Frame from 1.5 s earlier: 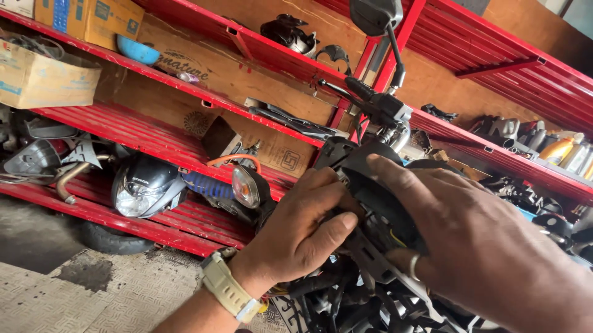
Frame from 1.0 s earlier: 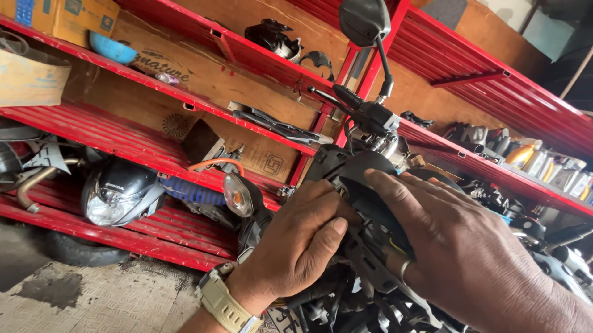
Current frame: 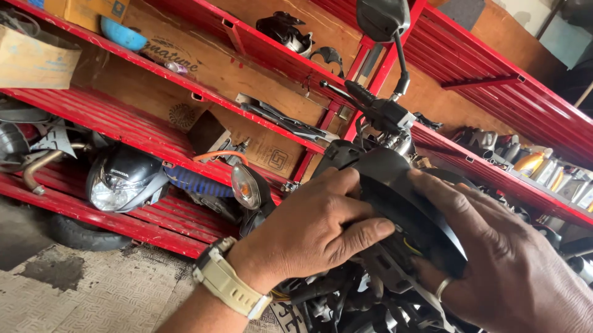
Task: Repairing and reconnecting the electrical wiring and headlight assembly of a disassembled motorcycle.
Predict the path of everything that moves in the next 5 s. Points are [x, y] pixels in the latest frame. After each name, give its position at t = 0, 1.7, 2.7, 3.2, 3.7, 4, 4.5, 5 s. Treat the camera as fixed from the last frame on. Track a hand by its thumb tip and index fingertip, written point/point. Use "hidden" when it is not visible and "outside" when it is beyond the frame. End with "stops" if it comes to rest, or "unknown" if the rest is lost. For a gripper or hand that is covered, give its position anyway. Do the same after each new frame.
wiring bundle with black rubber boot: hidden hidden [363, 311] [363, 311] [363, 311] [363, 311] [363, 311] [360, 298]
left hand: [387, 231]/[378, 224] [358, 192]/[372, 194] [365, 187]/[360, 186] [363, 202]/[361, 196] [352, 195]/[350, 198] [355, 188]/[352, 185] [337, 265]/[329, 245] [335, 332]/[326, 314]

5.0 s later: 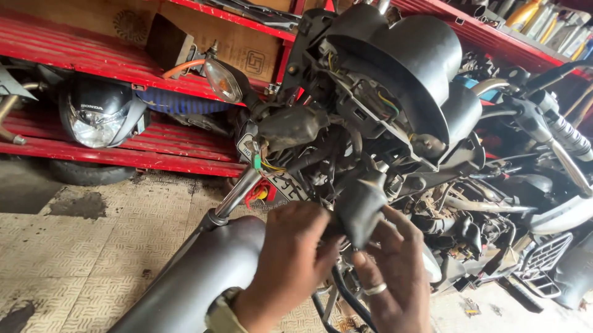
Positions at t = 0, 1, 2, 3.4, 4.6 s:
wiring bundle with black rubber boot: [358, 205] [325, 194] [329, 181] [326, 185] [315, 187]
left hand: [339, 239]/[327, 227] [321, 227]/[315, 219] [296, 201]/[305, 202] [297, 192]/[307, 195] [294, 196]/[299, 188]
right hand: [354, 256]/[380, 210] [331, 221]/[322, 193] [329, 246]/[331, 233] [327, 241]/[330, 230] [329, 275]/[358, 261]

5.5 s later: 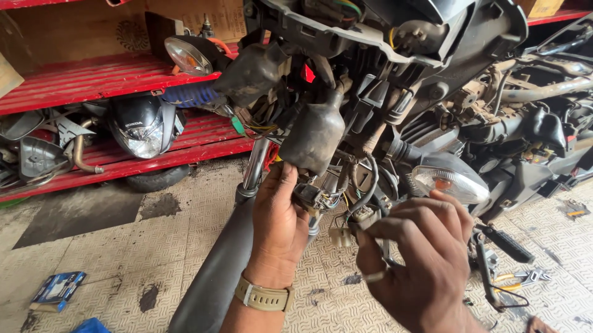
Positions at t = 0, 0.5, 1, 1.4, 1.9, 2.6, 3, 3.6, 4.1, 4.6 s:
wiring bundle with black rubber boot: [312, 145] [319, 142] [317, 145] [318, 144] [335, 143] [331, 146] [329, 154] [328, 153] [334, 154] [338, 154]
cable with white plug: [345, 233] [346, 229] [368, 224] [349, 232] [349, 232] [349, 232] [349, 232] [349, 232] [349, 232] [359, 228]
left hand: [289, 164]/[298, 153] [293, 163]/[307, 156] [294, 163]/[301, 150] [293, 164]/[301, 160] [322, 171]/[325, 169] [323, 194]/[330, 199] [303, 189]/[327, 196] [306, 190]/[327, 202] [308, 187]/[330, 199] [314, 188]/[332, 204]
right hand: [359, 227]/[372, 223] [341, 192]/[338, 184] [365, 222]/[379, 208] [341, 211]/[348, 197] [355, 224]/[363, 224] [339, 289]/[344, 289] [362, 253]/[364, 212] [357, 234]/[377, 207] [375, 216]/[373, 214] [369, 226]/[371, 224]

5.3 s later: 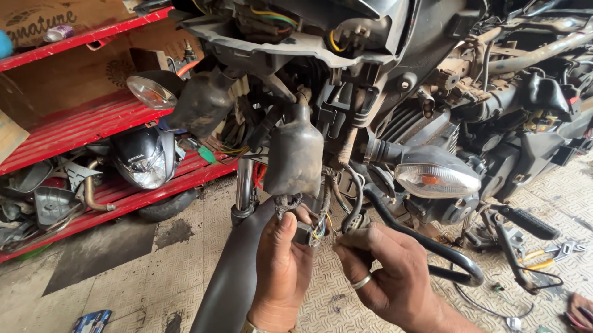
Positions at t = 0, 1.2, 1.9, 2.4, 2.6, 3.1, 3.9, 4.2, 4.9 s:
wiring bundle with black rubber boot: [295, 168] [287, 169] [293, 157] [296, 153] [289, 161] [292, 160] [291, 157] [282, 164] [285, 168]
cable with white plug: [352, 229] [325, 241] hidden hidden hidden hidden hidden hidden [340, 247]
left hand: [286, 217]/[302, 222] [289, 222]/[300, 218] [304, 235]/[292, 213] [280, 232]/[289, 213] [265, 226]/[279, 208] [263, 220]/[283, 209] [260, 220]/[281, 209] [245, 215]/[269, 204] [271, 219]/[283, 202]
right hand: [342, 252]/[345, 242] [327, 229]/[315, 212] [305, 242]/[300, 195] [331, 198]/[311, 185] [326, 188]/[312, 186] [327, 184]/[319, 186] [330, 198]/[319, 187] [321, 241]/[309, 183] [330, 250]/[329, 215]

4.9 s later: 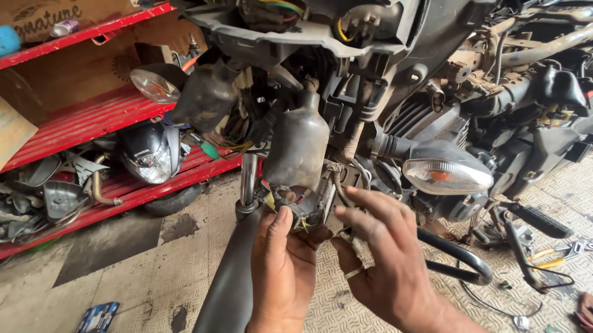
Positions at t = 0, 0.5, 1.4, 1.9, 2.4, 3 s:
wiring bundle with black rubber boot: [296, 159] [297, 159] [291, 156] [295, 157] [364, 146] [304, 150]
cable with white plug: [350, 240] [347, 230] [344, 239] [353, 227] hidden hidden
left hand: [281, 210]/[293, 194] [283, 211]/[292, 194] [274, 210]/[286, 196] [278, 213]/[286, 196] [289, 215]/[307, 207] [281, 204]/[288, 180]
right hand: [340, 243]/[341, 208] [340, 247]/[340, 237] [356, 253]/[359, 217] [391, 268]/[341, 242] [394, 261]/[346, 239] [433, 225]/[360, 186]

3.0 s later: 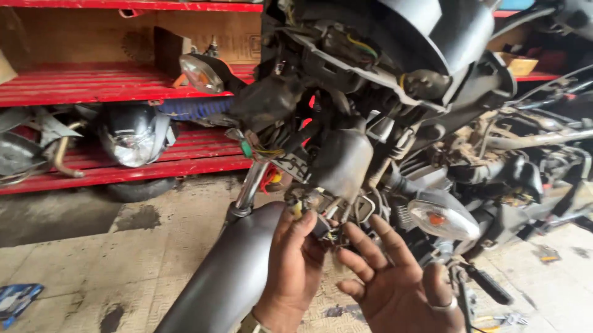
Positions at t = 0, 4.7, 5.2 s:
wiring bundle with black rubber boot: [337, 173] [385, 174] [367, 169]
left hand: [306, 214]/[313, 195] [387, 251]/[363, 218] [252, 156]/[262, 141]

